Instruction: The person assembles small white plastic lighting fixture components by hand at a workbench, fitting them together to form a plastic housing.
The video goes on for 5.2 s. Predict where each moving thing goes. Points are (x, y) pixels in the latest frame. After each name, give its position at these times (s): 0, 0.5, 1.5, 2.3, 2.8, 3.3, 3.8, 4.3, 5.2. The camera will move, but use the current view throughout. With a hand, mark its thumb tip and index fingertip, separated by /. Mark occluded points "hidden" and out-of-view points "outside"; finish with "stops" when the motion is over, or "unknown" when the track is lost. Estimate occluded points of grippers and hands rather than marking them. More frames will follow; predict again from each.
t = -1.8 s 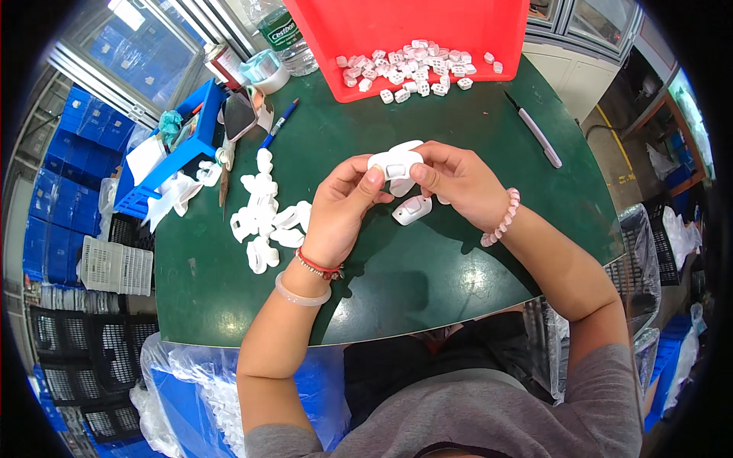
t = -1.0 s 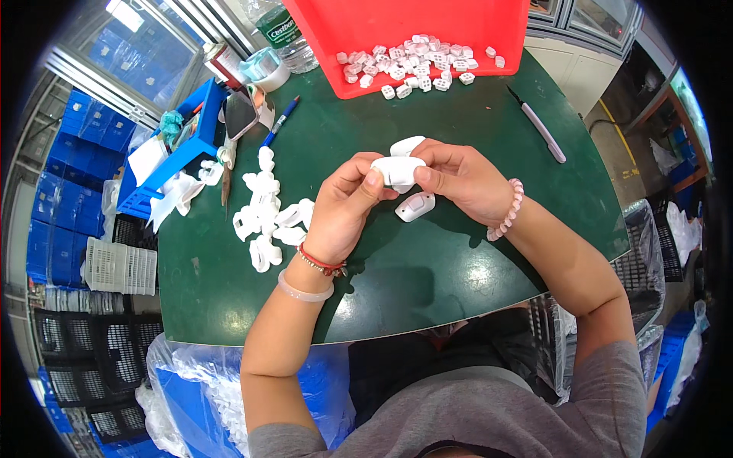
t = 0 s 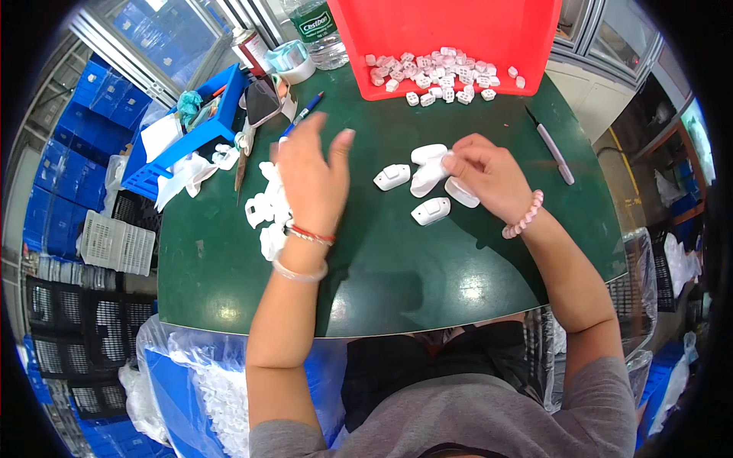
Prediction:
white plastic housing: hidden hidden (383, 152) (422, 169) (417, 161) (421, 163) (420, 170) stops
small white plastic insert: hidden hidden (452, 100) (422, 170) (423, 162) (421, 165) (421, 172) (420, 164) hidden
left hand: (344, 139)/(322, 122) (298, 150)/(291, 142) (397, 161)/(395, 135) (412, 184)/(412, 155) (407, 172)/(411, 150) (395, 161)/(413, 165) (396, 163)/(417, 166) (397, 161)/(416, 166) (430, 192)/(414, 151)
right hand: (445, 162)/(445, 171) (473, 127)/(474, 118) (458, 106)/(458, 100) (441, 161)/(426, 168) (447, 154)/(429, 160) (445, 156)/(426, 162) (445, 161)/(426, 171) (444, 149)/(427, 167) (437, 168)/(428, 172)

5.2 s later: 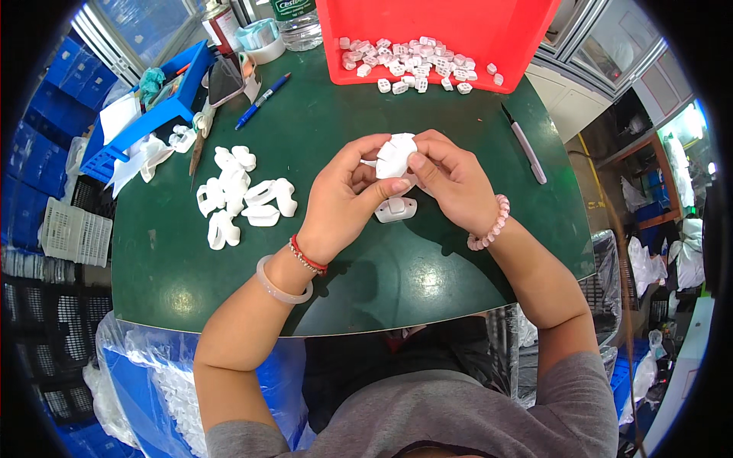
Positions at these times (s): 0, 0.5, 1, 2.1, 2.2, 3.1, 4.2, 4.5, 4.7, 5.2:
white plastic housing: (394, 157) (380, 144) (361, 132) hidden hidden (393, 163) (389, 166) (343, 214) stops
white plastic housing: (244, 157) (244, 157) (244, 157) (244, 157) (244, 157) (244, 157) (244, 157) (229, 159) (220, 161) (348, 131)
lilac craft knife: (526, 147) (526, 147) (459, 110) (425, 157) (424, 157) (430, 152) (483, 146) stops
small white plastic insert: hidden hidden hidden hidden hidden hidden hidden (477, 86) (444, 91) (418, 143)
left hand: (402, 184)/(387, 140) (391, 170)/(377, 124) (371, 150)/(354, 120) unknown
right hand: (411, 158)/(401, 162) (485, 106)/(491, 103) (459, 114)/(459, 111) (412, 162)/(416, 155) (412, 162)/(416, 154) (395, 173)/(403, 148) (462, 94)/(471, 76) (471, 87)/(480, 82) (458, 90)/(448, 87) (436, 131)/(421, 137)

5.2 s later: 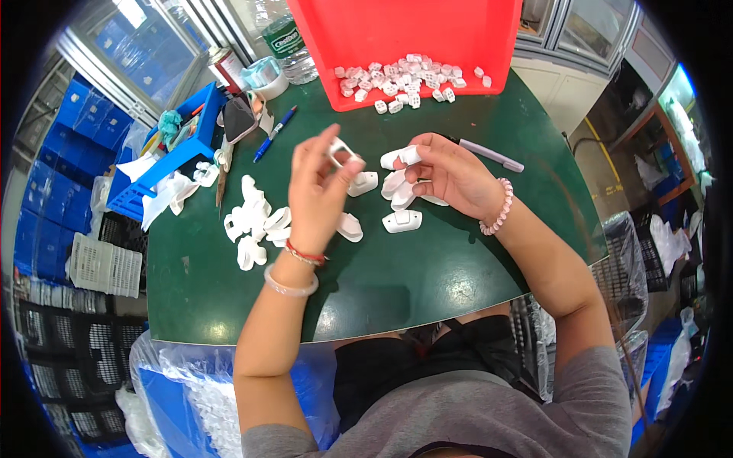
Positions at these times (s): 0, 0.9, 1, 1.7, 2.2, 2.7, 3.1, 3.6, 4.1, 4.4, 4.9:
white plastic housing: (344, 155) (372, 169) (380, 170) (378, 173) (378, 172) (388, 173) (389, 175) (388, 169) stops
small white plastic insert: (409, 156) (403, 171) (405, 170) (404, 177) (386, 169) (388, 174) (388, 178) (391, 172) stops
left hand: (353, 166)/(337, 131) (389, 190)/(363, 148) (389, 191)/(368, 149) (391, 189)/(383, 150) (387, 191)/(378, 159) (390, 194)/(383, 158) (386, 192)/(383, 161) (385, 186)/(382, 161) (366, 172)/(378, 172) stops
right hand: (423, 142)/(411, 150) (415, 156)/(405, 175) (418, 153)/(409, 175) (413, 158)/(412, 183) (413, 163)/(398, 176) (411, 168)/(396, 175) (413, 165)/(396, 173) (412, 165)/(395, 170) (413, 165)/(395, 171) stops

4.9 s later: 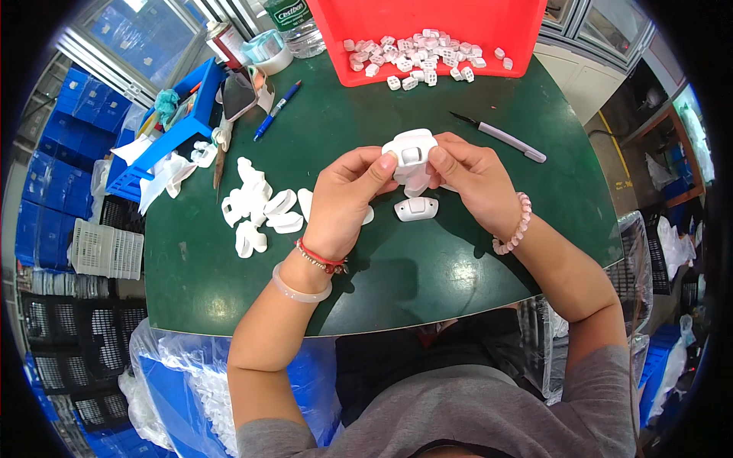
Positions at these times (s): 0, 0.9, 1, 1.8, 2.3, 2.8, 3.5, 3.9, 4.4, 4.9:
white plastic housing: (409, 152) (407, 156) (408, 156) (415, 152) (408, 155) (400, 150) (394, 162) (408, 163) stops
left hand: (386, 154)/(395, 159) (373, 148)/(397, 148) (374, 148)/(397, 146) (382, 159)/(392, 146) (369, 150)/(388, 151) (378, 148)/(387, 139) (386, 153)/(398, 155) (388, 153)/(406, 159) (383, 151)/(400, 156) (382, 153)/(406, 150)
right hand: (434, 152)/(415, 160) (434, 150)/(411, 153) (432, 153)/(411, 154) (440, 145)/(430, 150) (432, 156)/(419, 156) (432, 154)/(417, 153) (431, 154)/(413, 150) (435, 163)/(418, 167) (433, 171)/(415, 173) (434, 160)/(413, 160)

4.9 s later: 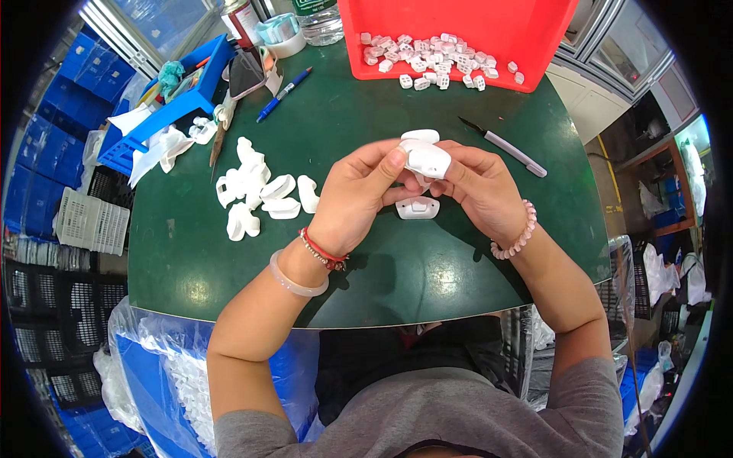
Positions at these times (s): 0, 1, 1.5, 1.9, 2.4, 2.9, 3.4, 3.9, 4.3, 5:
white plastic housing: hidden hidden hidden hidden (367, 207) (367, 207) (372, 183) (410, 173) (387, 182) (387, 182)
white plastic housing: (425, 159) (424, 161) (426, 150) (426, 157) (425, 154) (445, 171) (471, 226) stops
white plastic housing: (308, 194) (308, 194) (308, 194) (308, 194) (308, 194) (308, 194) (308, 194) (308, 194) (308, 194) (342, 113)
small white plastic insert: (424, 158) (422, 163) (429, 153) (427, 159) (428, 157) (440, 171) hidden hidden hidden hidden
left hand: (394, 148)/(416, 148) (418, 179)/(417, 146) (413, 167)/(413, 133) (400, 155)/(394, 143) (398, 153)/(390, 137) (367, 174)/(348, 170) (373, 208)/(359, 179) (416, 192)/(409, 154) (338, 150)/(325, 137) (356, 127)/(358, 100)
right hand: (444, 161)/(423, 158) (441, 169)/(429, 172) (449, 155)/(438, 166) (450, 152)/(427, 158) (454, 144)/(429, 150) (449, 148)/(449, 155) (494, 139)/(501, 129) (514, 134)/(522, 120) (489, 126)/(494, 113) (483, 129)/(486, 120)

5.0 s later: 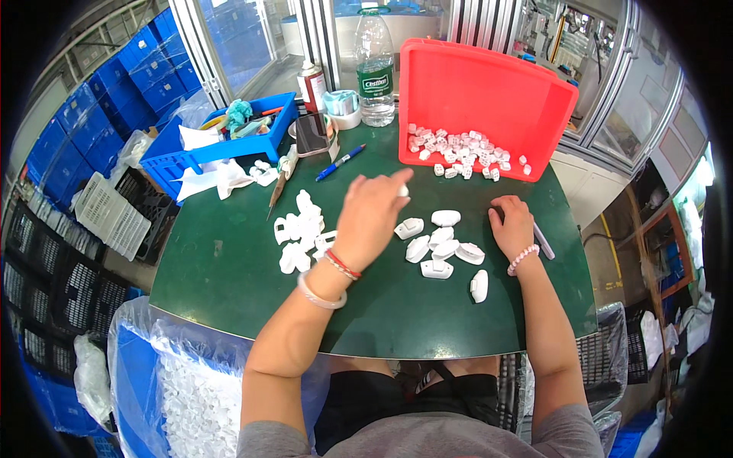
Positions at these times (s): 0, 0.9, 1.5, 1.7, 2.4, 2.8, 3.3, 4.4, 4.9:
white plastic housing: (401, 190) (420, 209) (419, 194) (426, 202) (432, 210) (440, 219) (442, 221) (440, 220) (446, 231)
small white plastic insert: hidden (473, 174) (458, 205) (456, 216) (462, 209) (447, 218) (446, 221) (441, 220) (442, 231)
left hand: (404, 202)/(409, 182) (427, 217)/(429, 199) (418, 210)/(411, 189) (424, 217)/(416, 193) (430, 225)/(423, 197) (433, 235)/(433, 209) (434, 237)/(434, 211) (437, 237)/(430, 212) (440, 246)/(441, 221)
right hand: (494, 213)/(497, 206) (473, 179)/(476, 165) (455, 215)/(460, 194) (452, 228)/(457, 210) (462, 220)/(455, 199) (460, 221)/(446, 209) (465, 217)/(454, 224) (463, 220)/(444, 219) (460, 228)/(443, 234)

